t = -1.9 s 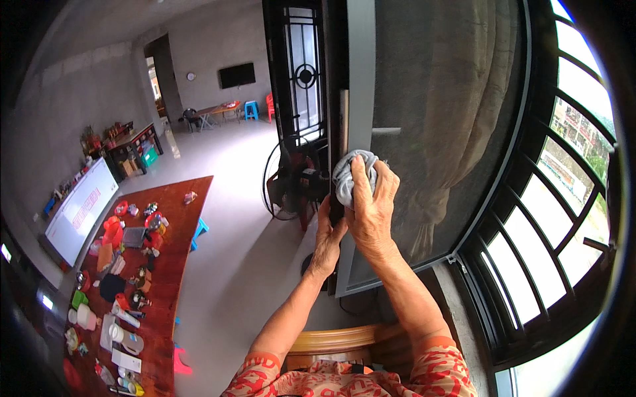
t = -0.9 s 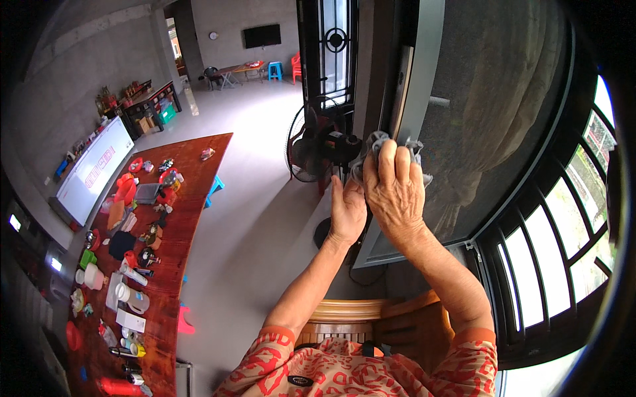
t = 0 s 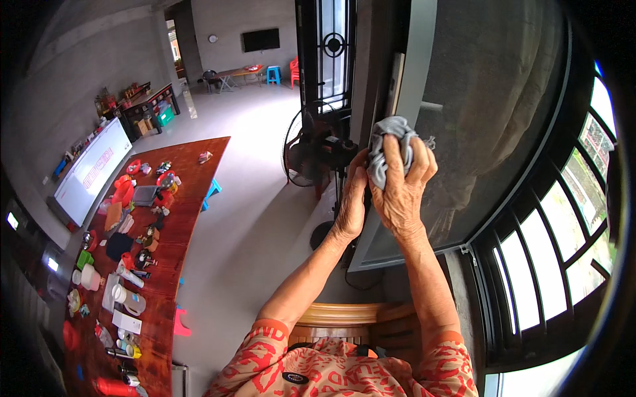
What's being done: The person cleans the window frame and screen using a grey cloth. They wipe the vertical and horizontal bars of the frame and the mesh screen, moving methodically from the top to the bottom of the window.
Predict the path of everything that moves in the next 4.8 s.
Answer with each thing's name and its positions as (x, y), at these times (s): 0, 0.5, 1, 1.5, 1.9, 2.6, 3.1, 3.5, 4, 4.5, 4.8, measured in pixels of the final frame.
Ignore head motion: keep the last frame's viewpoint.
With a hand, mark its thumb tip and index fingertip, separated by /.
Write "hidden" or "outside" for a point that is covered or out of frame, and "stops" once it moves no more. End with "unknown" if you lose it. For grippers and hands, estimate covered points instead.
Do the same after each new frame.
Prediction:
grey cloth: (391, 146) (421, 136) (410, 62) outside (411, 77) (370, 220) (366, 220) (354, 249) (347, 265) (369, 265) (392, 261)
grey-framed mesh window screen: (475, 134) (474, 142) (488, 122) (460, 123) (476, 123) (466, 148) (449, 163) (435, 165) (424, 171) (427, 162) (424, 152)
left hand: (357, 168)/(368, 148) (390, 166)/(364, 133) (390, 168)/(367, 136) (394, 168)/(371, 137) (391, 167)/(367, 135) (381, 167)/(362, 136) (361, 191)/(365, 182) (373, 198)/(360, 176) (368, 198)/(354, 173) (361, 196)/(342, 175) (347, 195)/(323, 177)
right hand: (378, 167)/(388, 139) (405, 160)/(414, 130) (405, 84)/(397, 49) (435, 0)/outside (411, 96)/(413, 64) (366, 231)/(370, 214) (356, 229)/(362, 216) (347, 259)/(347, 248) (344, 275)/(343, 265) (368, 271)/(367, 261) (392, 270)/(394, 257)

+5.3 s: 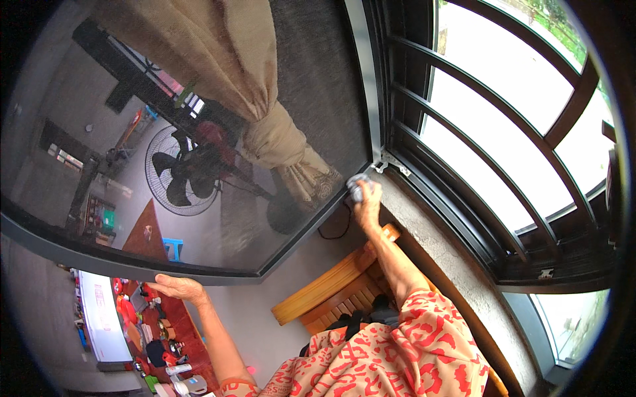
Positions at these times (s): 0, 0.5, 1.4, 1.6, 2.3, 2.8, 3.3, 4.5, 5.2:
grey cloth: (357, 187) (357, 182) (375, 111) (374, 101) outside outside outside (356, 4) outside
grey-framed mesh window screen: (214, 134) (204, 122) (191, 87) (186, 84) (183, 71) (187, 77) (183, 68) (195, 77) (193, 73)
left hand: (154, 277)/(141, 273) (151, 278)/(141, 276) (153, 259)/(142, 258) (156, 259)/(145, 255) (163, 258)/(152, 258) (160, 259)/(152, 256) (161, 258)/(152, 255) (156, 262)/(145, 260) (155, 259)/(146, 257)
right hand: (359, 199)/(358, 182) (355, 187)/(359, 173) (365, 121)/(379, 98) (366, 111)/(377, 87) outside outside outside (349, 15)/outside outside

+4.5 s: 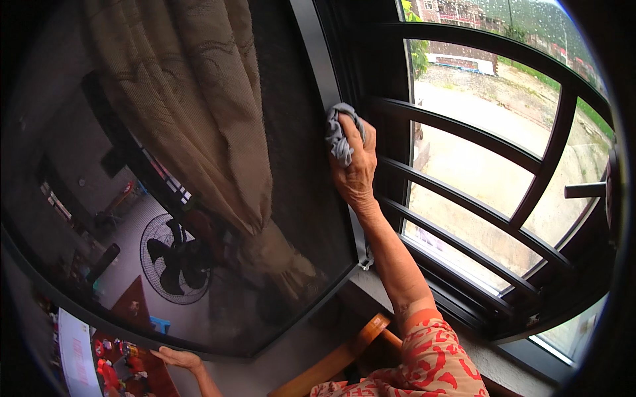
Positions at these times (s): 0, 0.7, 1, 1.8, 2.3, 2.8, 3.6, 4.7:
grey cloth: (341, 131) (346, 106) (352, 142) (364, 110) (372, 139) (374, 172) (364, 190) (355, 207)
left hand: (158, 347)/(145, 343) (156, 344)/(146, 340) (155, 348)/(144, 344) (156, 343)/(146, 337) (155, 349)/(142, 344) (154, 343)/(143, 337) (152, 345)/(140, 344) (145, 344)/(138, 342)
right hand: (335, 141)/(342, 114) (341, 124)/(350, 94) (343, 152)/(351, 129) (365, 130)/(368, 108) (362, 155)/(358, 139) (361, 194)/(361, 183) (365, 199)/(362, 182) (344, 221)/(361, 198)

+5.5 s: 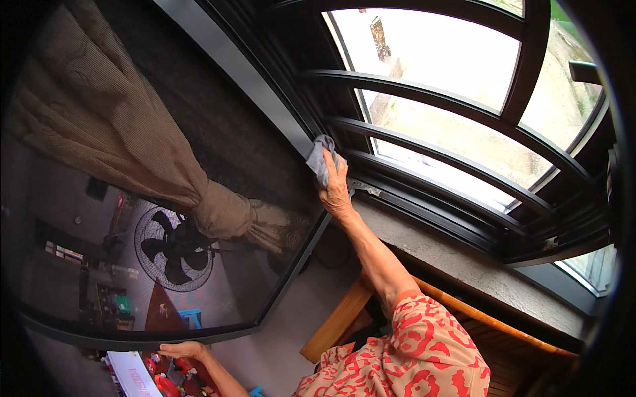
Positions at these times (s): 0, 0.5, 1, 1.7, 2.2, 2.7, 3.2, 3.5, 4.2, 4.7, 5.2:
grey cloth: (321, 158) (346, 182) (335, 207) (341, 196) (361, 190) (357, 180) (374, 181) (359, 181) (388, 192) (384, 199) (416, 207)
grey-framed mesh window screen: (161, 169) (170, 172) (170, 174) (182, 180) (181, 179) (181, 179) (183, 180) (189, 182) (190, 186) (203, 197) (203, 201)
left hand: (158, 346)/(151, 343) (160, 346)/(153, 343) (160, 348)/(153, 341) (160, 348)/(156, 347) (160, 349)/(155, 344) (161, 351)/(156, 343) (160, 351)/(155, 344) (160, 354)/(161, 343) (169, 343)/(159, 353) (338, 256)/(328, 235) (336, 247)/(323, 224)
right hand: (323, 179)/(325, 149) (340, 194)/(348, 174) (330, 215)/(336, 200) (341, 199)/(345, 192) (357, 205)/(356, 191) (354, 187)/(355, 182) (374, 188)/(376, 186) (358, 186)/(359, 184) (392, 198)/(392, 195) (389, 206)/(385, 196) (420, 218)/(418, 201)

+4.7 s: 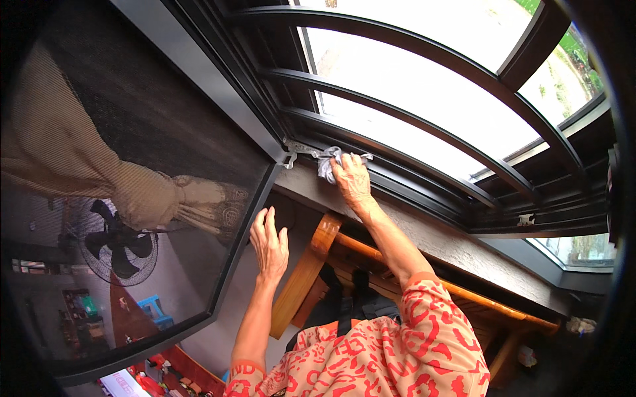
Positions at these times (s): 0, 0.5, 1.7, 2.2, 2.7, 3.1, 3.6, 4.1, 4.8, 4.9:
grey cloth: (332, 164) (369, 171) (429, 199) (451, 211) (396, 186) (424, 204) (428, 236) (429, 205) (398, 179) (379, 171)
grey-framed mesh window screen: (129, 179) (131, 183) (147, 178) (152, 179) (155, 178) (162, 217) stops
left hand: (284, 230)/(271, 208) (282, 219)/(264, 194) (277, 216)/(257, 190) (279, 216)/(258, 190) (283, 217)/(261, 190) (316, 244)/(304, 225) (431, 251)/(405, 216) (428, 208)/(411, 194) (394, 180)/(380, 177) (376, 172)/(361, 172)
right hand: (338, 171)/(334, 160) (374, 183)/(371, 165) (429, 211)/(432, 193) (448, 222)/(457, 209) (398, 200)/(401, 183) (428, 219)/(428, 199) (436, 235)/(424, 225) (543, 218)/(558, 199) (551, 202)/(565, 185) (552, 204)/(566, 187)

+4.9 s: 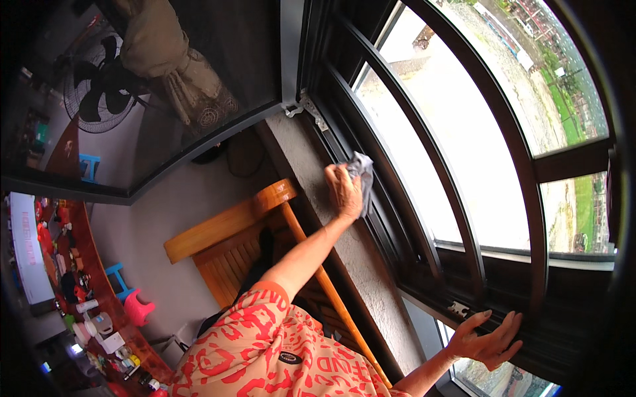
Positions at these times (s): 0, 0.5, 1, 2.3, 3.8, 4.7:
grey cloth: (361, 177) (334, 134) (349, 158) (367, 162) (350, 135) (401, 239)
left hand: (358, 176)/(346, 166) (346, 154)/(335, 132) (349, 173)/(351, 155) (372, 181)/(367, 161) (355, 154)/(342, 132) (390, 242)/(405, 235)
right hand: (493, 314)/(514, 310) (492, 318)/(507, 307) (494, 319)/(505, 306) (493, 316)/(501, 305) (493, 319)/(499, 307) (463, 261)/(472, 247)

